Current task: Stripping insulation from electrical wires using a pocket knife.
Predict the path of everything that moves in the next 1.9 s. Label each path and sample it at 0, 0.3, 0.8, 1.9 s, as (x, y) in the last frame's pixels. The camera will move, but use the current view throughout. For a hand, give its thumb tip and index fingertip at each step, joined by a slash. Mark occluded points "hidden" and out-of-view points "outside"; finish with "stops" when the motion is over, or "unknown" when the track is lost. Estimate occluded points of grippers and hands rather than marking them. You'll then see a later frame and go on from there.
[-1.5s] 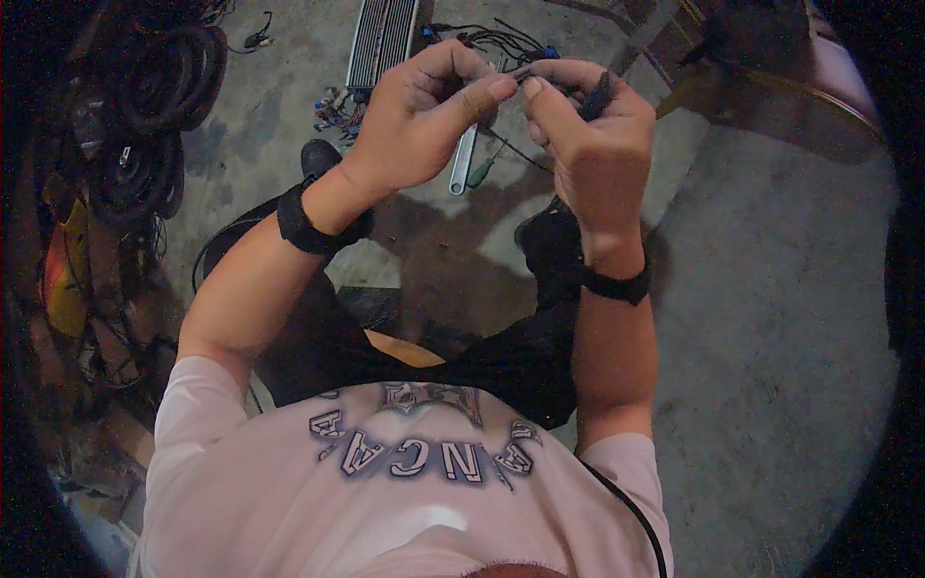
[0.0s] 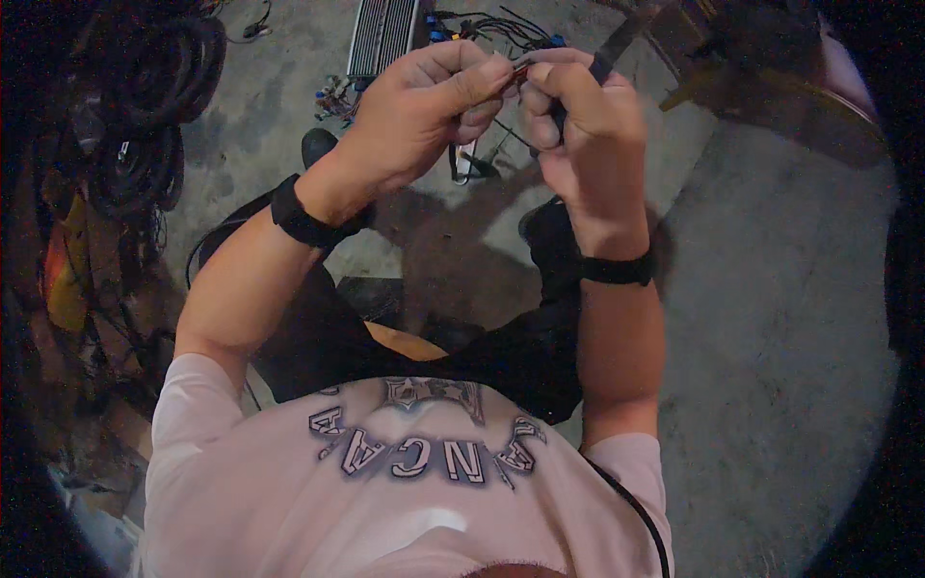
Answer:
black-handled pocket knife: (598, 71) (611, 76) (582, 122) (468, 79)
black electrical cable: (515, 72) (516, 68) (502, 69) (437, 81)
left hand: (499, 61)/(504, 86) (502, 59)/(505, 83) (493, 62)/(497, 77) (419, 54)/(452, 69)
right hand: (548, 62)/(535, 69) (547, 65)/(535, 73) (570, 69)/(558, 93) (464, 112)/(490, 139)

